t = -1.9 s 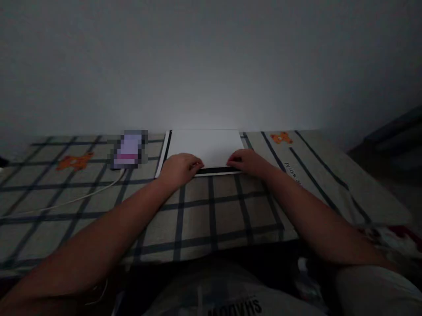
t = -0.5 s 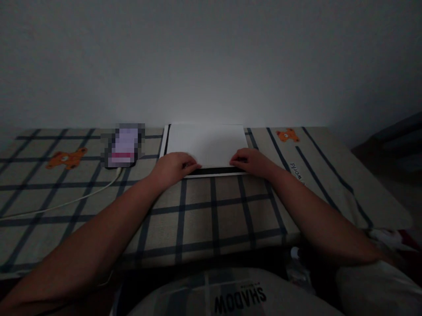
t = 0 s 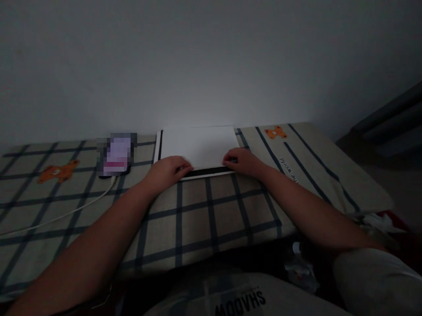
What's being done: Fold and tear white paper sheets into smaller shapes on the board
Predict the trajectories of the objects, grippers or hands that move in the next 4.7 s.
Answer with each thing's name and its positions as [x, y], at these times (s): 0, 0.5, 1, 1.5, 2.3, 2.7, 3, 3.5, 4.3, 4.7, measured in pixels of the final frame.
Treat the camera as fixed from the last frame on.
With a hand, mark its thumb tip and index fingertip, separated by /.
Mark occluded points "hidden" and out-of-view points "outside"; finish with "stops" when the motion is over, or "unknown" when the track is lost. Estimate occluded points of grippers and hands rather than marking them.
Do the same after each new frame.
left hand: [191, 169]/[189, 170] [192, 169]/[190, 171] [191, 166]/[183, 171] [205, 179]/[212, 172] [219, 185]/[207, 173] [218, 184]/[213, 165] [218, 186]/[210, 164] [220, 188]/[214, 167] stops

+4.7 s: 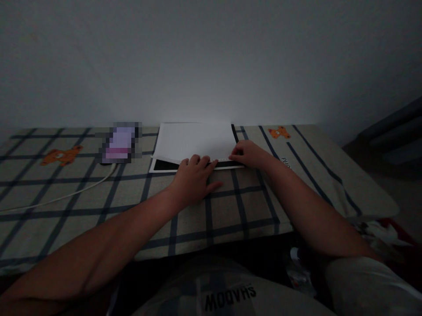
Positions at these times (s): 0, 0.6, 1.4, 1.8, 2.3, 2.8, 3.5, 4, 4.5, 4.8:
right hand: [230, 157]/[232, 159] [227, 156]/[233, 160] [230, 159]/[235, 161] [232, 159]/[235, 161] [236, 159]/[236, 161] [241, 150]/[237, 151] [223, 159]/[224, 161] [229, 160]/[231, 161] [240, 161]/[241, 162] [240, 154]/[238, 154]

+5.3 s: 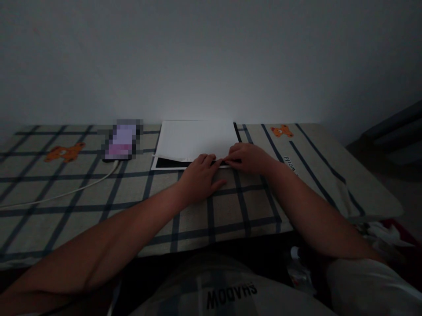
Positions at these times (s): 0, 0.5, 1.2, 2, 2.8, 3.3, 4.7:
white paper sheet: [198, 140] [198, 140] [198, 141] [198, 141] [204, 142] stops
left hand: [226, 181]/[222, 159] [225, 181]/[221, 160] [226, 181]/[221, 159] [221, 180]/[210, 160] [229, 184]/[217, 162] [227, 181]/[217, 159] [223, 187]/[207, 159]
right hand: [226, 162]/[225, 164] [229, 162]/[232, 164] [233, 158]/[232, 160] [228, 162]/[234, 167] [224, 166]/[220, 165] [226, 164]/[222, 163] [225, 163]/[225, 163]

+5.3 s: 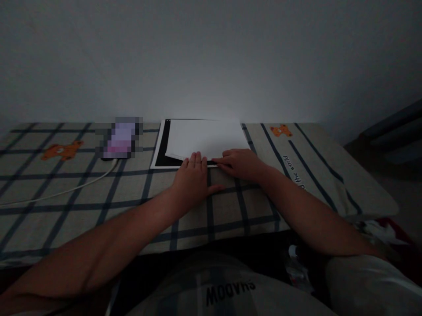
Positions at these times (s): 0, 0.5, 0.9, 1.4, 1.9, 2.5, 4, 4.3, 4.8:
white paper sheet: [207, 139] [207, 139] [208, 140] [208, 140] [207, 140] [208, 140] [194, 139] stops
left hand: [223, 186]/[204, 157] [213, 186]/[192, 158] [202, 184]/[179, 159] [209, 187]/[198, 158] [218, 181]/[209, 165] [217, 178]/[209, 162] [216, 176]/[212, 161] stops
right hand: [218, 166]/[212, 162] [219, 166]/[212, 162] [219, 165]/[212, 161] [218, 166]/[211, 161] [217, 163]/[212, 162] [221, 162]/[216, 160] [223, 160]/[218, 160] [228, 160]/[226, 161] [236, 159]/[238, 159]

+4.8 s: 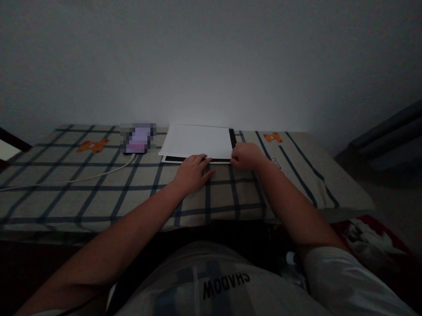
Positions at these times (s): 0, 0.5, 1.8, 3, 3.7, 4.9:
white paper sheet: [197, 141] [198, 141] [204, 141] stops
left hand: [214, 170]/[212, 159] [214, 170]/[212, 159] [214, 170]/[211, 159] [213, 168]/[210, 159] [198, 166]/[195, 159] [183, 170]/[173, 159]
right hand: [232, 158]/[235, 160] [228, 159]/[227, 160] [223, 162]/[218, 161] [220, 163]/[214, 160] stops

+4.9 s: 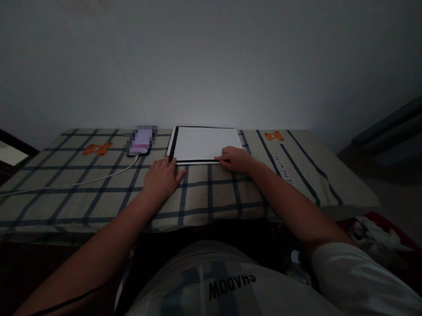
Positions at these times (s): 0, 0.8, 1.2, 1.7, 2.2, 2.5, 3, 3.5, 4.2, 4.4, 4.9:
white paper sheet: [208, 143] [212, 145] [214, 142] [229, 143] [227, 145] [229, 145] [230, 144] [230, 144] [229, 145] [228, 145] [227, 143]
left hand: [185, 170]/[175, 160] [183, 167]/[181, 166] [181, 156]/[181, 156] [201, 135]/[204, 137] [201, 141]/[204, 138] [201, 142]/[200, 144] [201, 142]/[201, 145] [204, 144]/[203, 141] [197, 139]/[196, 142] [195, 138]/[194, 140] [203, 149]/[203, 150]
right hand: [220, 161]/[216, 161] [217, 163]/[213, 160] [217, 159]/[218, 161] [201, 134]/[204, 146] [202, 140]/[201, 144] [203, 141]/[205, 141] [204, 142]/[204, 142] [205, 144]/[207, 147] [210, 149]/[210, 150] stops

